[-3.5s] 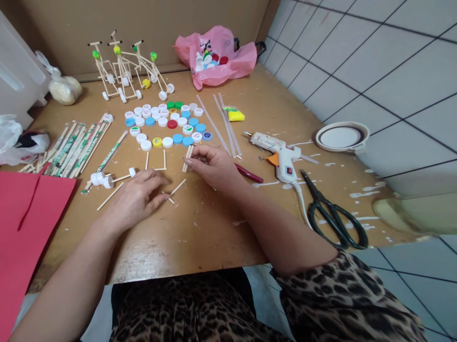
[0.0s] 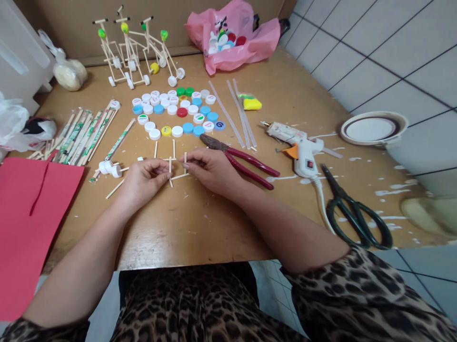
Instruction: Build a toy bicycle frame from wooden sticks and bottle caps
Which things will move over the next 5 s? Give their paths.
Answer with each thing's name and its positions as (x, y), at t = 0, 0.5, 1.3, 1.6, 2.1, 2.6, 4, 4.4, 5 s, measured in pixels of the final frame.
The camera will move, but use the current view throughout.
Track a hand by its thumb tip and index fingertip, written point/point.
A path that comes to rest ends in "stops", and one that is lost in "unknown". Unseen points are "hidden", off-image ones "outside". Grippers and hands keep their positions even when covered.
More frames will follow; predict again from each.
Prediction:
short wooden stick: (185, 163) (185, 164) (185, 163) (185, 163) (193, 153) (257, 151) (208, 202) stops
white hot glue gun: (298, 144) (298, 144) (298, 144) (298, 144) (298, 144) (298, 144) (298, 142) (305, 133) (244, 151)
right hand: (183, 162)/(180, 171) (182, 162)/(180, 170) (185, 163)/(180, 170) (185, 163)/(181, 171) (188, 154)/(188, 155) (243, 147)/(243, 141) (291, 161)/(316, 154) (322, 148)/(324, 144) (233, 177)/(227, 160)

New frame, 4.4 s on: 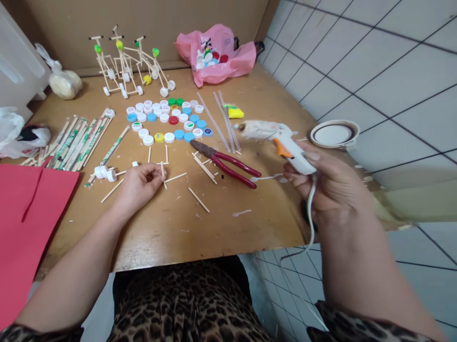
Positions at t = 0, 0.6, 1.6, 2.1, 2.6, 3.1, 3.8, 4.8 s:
short wooden stick: (163, 172) (162, 171) (153, 167) (154, 166) (155, 168) (156, 169) (158, 170) (160, 172)
white hot glue gun: (278, 139) (227, 153) (201, 160) (208, 185) stops
left hand: (164, 177)/(165, 179) (163, 176)/(164, 180) (156, 172)/(154, 177) (155, 174)/(153, 178) (155, 174)/(155, 180) (156, 175)/(155, 180) (157, 175)/(157, 180) (161, 176)/(161, 181)
right hand: (293, 151)/(295, 147) (219, 177)/(214, 161) (188, 175)/(187, 170) (197, 199)/(203, 203) (195, 196)/(204, 203) (195, 197)/(203, 201) (197, 195)/(201, 199) (197, 194)/(200, 196)

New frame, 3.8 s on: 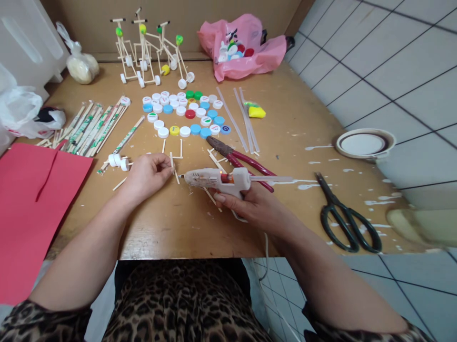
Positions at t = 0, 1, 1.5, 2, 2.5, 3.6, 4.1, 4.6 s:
white hot glue gun: (221, 182) (223, 183) (225, 182) (233, 180) (244, 179) (237, 181) stops
right hand: (213, 193)/(216, 198) (213, 193)/(214, 194) (214, 193)/(218, 198) (222, 190)/(222, 195) (230, 188)/(235, 198) (228, 191)/(235, 201) stops

